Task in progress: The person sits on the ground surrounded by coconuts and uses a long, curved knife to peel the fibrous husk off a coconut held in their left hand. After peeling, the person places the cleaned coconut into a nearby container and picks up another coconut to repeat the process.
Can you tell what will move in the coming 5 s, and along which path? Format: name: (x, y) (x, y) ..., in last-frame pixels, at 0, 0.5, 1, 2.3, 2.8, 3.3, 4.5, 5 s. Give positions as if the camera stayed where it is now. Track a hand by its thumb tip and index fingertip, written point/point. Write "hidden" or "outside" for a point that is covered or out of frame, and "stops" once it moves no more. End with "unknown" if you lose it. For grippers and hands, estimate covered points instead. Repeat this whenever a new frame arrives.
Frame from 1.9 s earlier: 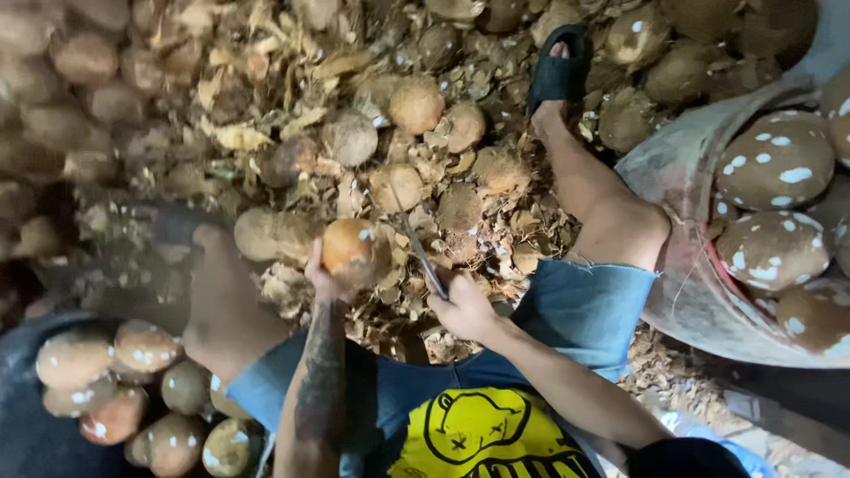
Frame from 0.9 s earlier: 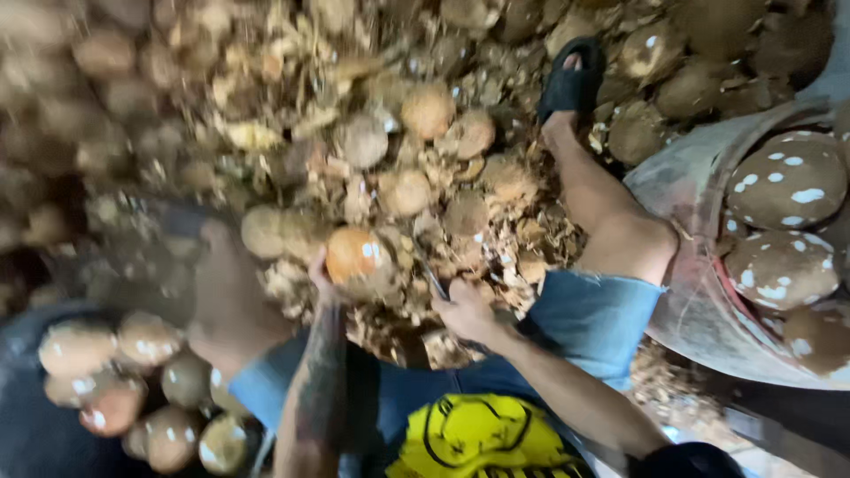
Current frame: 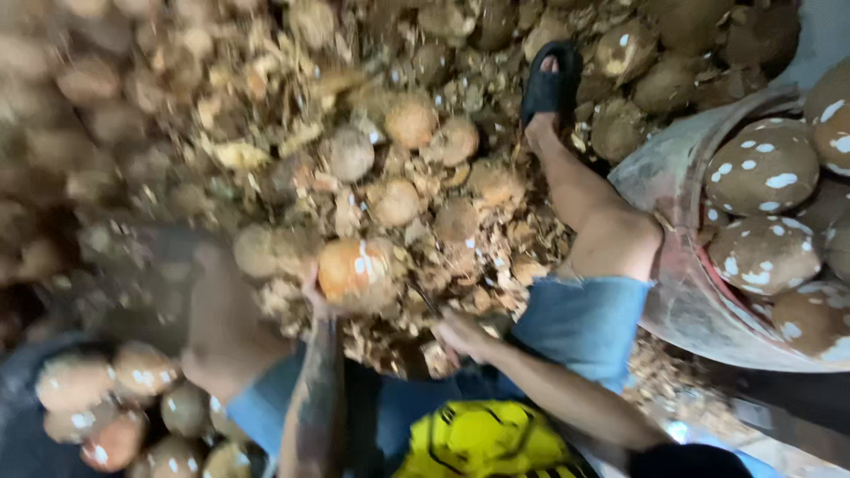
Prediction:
long curved knife: (424, 295) (414, 300) (394, 282) (420, 307) (406, 284) (415, 293) (430, 278) (422, 272)
left hand: (311, 250)/(328, 244) (330, 248)/(343, 246) (317, 251)/(341, 245) (313, 252)/(336, 245) (331, 251)/(352, 247) stops
right hand: (435, 318)/(430, 330) (417, 332)/(427, 324) (405, 327)/(400, 314) (412, 335)/(420, 334) (410, 326)/(415, 322) (411, 329)/(409, 329) (413, 326)/(411, 330) (424, 320)/(426, 321)

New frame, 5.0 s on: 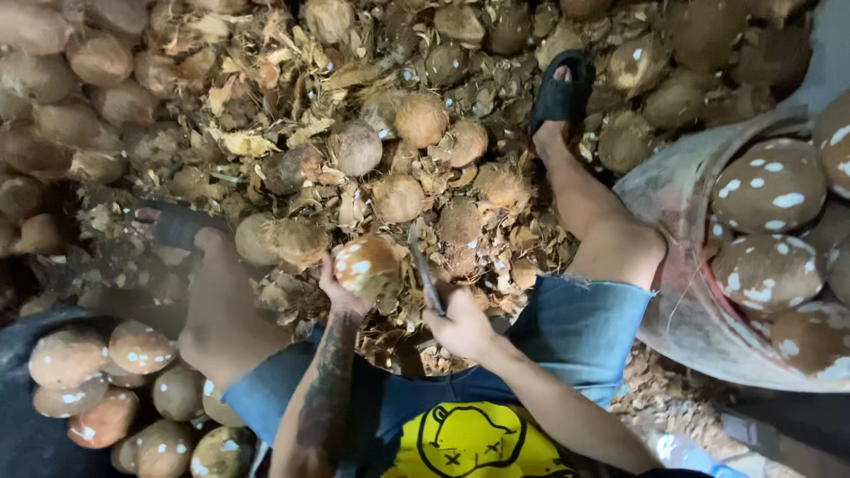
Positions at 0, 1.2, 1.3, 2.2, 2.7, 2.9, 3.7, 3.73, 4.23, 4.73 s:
shelled orange-brown coconut with white nicks: (367, 267) (356, 253) (358, 251) (360, 255) (363, 254) (360, 253) (369, 262) (368, 258) (370, 272) (367, 259)
long curved knife: (426, 275) (406, 281) (405, 279) (415, 283) (415, 289) (445, 280) (438, 281) (436, 274) (420, 291) (412, 284)
right hand: (426, 323)/(428, 324) (410, 333)/(414, 334) (410, 332)/(414, 332) (432, 328)/(431, 327) (416, 338)/(421, 332) (425, 308)/(430, 311) (427, 304)/(431, 309) (426, 301)/(430, 308) (423, 337)/(435, 336) (419, 335)/(423, 340)

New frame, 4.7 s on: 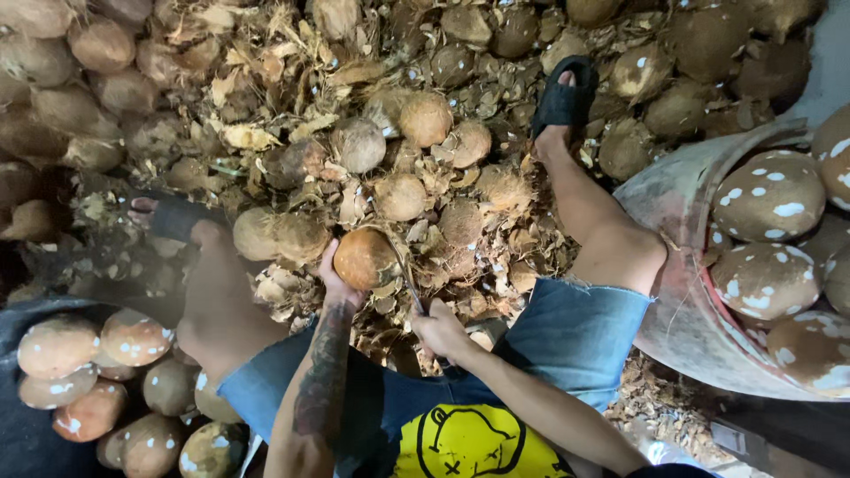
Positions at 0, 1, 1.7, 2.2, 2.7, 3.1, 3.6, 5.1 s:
long curved knife: (410, 284) (421, 272) (438, 289) (408, 281) (439, 245) (419, 272) (419, 282) (433, 289)
left hand: (334, 244)/(357, 240) (334, 243)/(356, 242) (326, 244)/(352, 239) (334, 243)/(355, 240) (328, 246)/(353, 244) (322, 239)/(352, 236) (355, 248)/(369, 244) (338, 247)/(361, 249)
right hand: (417, 335)/(421, 340) (435, 326)/(434, 298) (436, 325)/(442, 326) (420, 320)/(428, 310) (432, 313)/(431, 319) (426, 322)/(436, 321) (431, 329)/(440, 320) (437, 327)/(435, 317)

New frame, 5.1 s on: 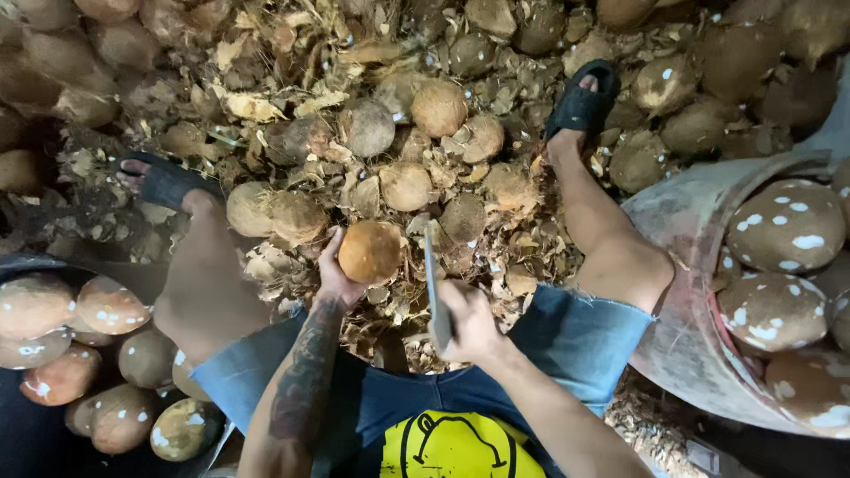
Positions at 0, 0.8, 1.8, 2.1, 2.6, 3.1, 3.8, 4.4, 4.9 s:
shelled orange-brown coconut with white nicks: (371, 252) (383, 237) (364, 252) (364, 259) (358, 264) (359, 263) (365, 254) (362, 250) (348, 248)
long curved knife: (433, 288) (463, 262) (433, 270) (399, 312) (412, 301) (431, 262) (407, 274) (420, 279) (415, 263)
left hand: (338, 234)/(361, 238) (350, 219)/(375, 216) (330, 229)/(359, 222) (332, 239)/(350, 234) (329, 240)/(340, 239) (331, 234)/(363, 239) (348, 235)/(359, 242) (338, 231)/(354, 235) (311, 225)/(342, 223)
right hand: (433, 328)/(432, 318) (449, 317)/(449, 318) (435, 311)/(438, 311) (420, 339)/(420, 317) (429, 340)/(427, 313) (430, 309)/(437, 293) (425, 316)/(425, 301) (427, 321)/(430, 317) (422, 317)/(429, 314)

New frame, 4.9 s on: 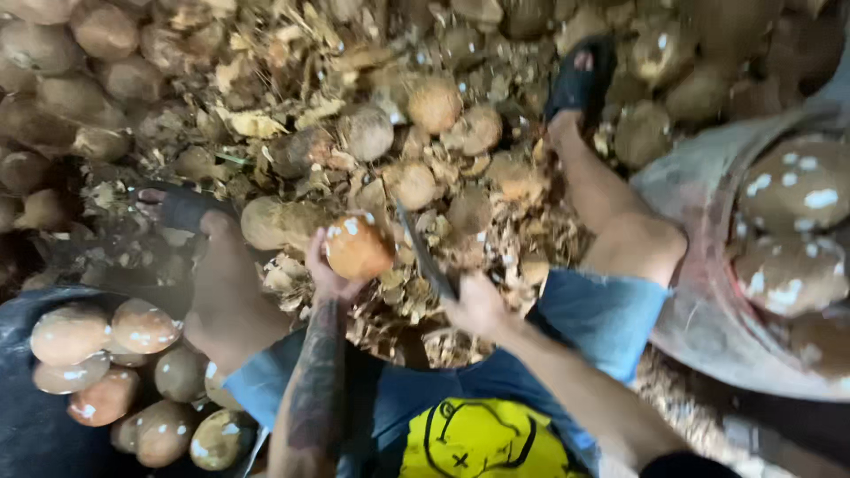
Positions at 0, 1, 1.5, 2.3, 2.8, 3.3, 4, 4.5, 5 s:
shelled orange-brown coconut with white nicks: (357, 247) (369, 250) (376, 258) (378, 255) (365, 249) (359, 250) (367, 247) (365, 253) (373, 255)
long curved knife: (424, 256) (427, 253) (439, 259) (415, 283) (437, 266) (433, 269) (426, 184) (416, 141) (418, 148)
left hand: (319, 229)/(349, 224) (333, 242)/(364, 234) (349, 235)/(373, 232) (348, 239)/(368, 241) (330, 241)/(359, 237) (323, 242)/(354, 235) (333, 242)/(356, 233) (334, 247)/(354, 244) (344, 242)/(360, 241)
right hand: (436, 309)/(443, 305) (439, 307)/(447, 297) (445, 301)/(450, 295) (452, 324)/(449, 301) (448, 316)/(448, 317) (451, 320)/(455, 318) (427, 230)/(436, 219) (419, 172)/(435, 161) (417, 170)/(434, 153)

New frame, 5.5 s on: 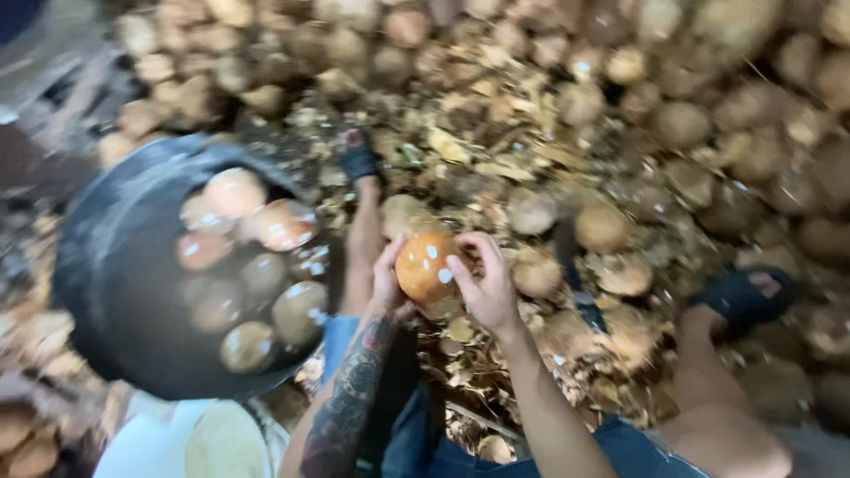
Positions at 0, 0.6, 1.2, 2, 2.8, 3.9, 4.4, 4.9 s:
shelled orange-brown coconut with white nicks: (429, 267) (265, 259) (294, 260) (289, 254) stops
fibrous brown coconut: (425, 228) (425, 228) (425, 228) (423, 223) (421, 234) (517, 313) (499, 310) (484, 309)
left hand: (404, 238)/(427, 244) (172, 253)/(254, 236) (197, 265)/(279, 249) (313, 144)/(351, 156) (377, 186)/(384, 190) (530, 288)/(537, 300) (512, 287)/(519, 298) (492, 272)/(503, 284)
right hand: (451, 263)/(457, 248) (273, 293)/(272, 221) (314, 293)/(300, 234) (416, 249)/(431, 210) (413, 269)/(438, 211) (586, 305)/(567, 310) (554, 292)/(553, 291) (576, 278)/(543, 294)

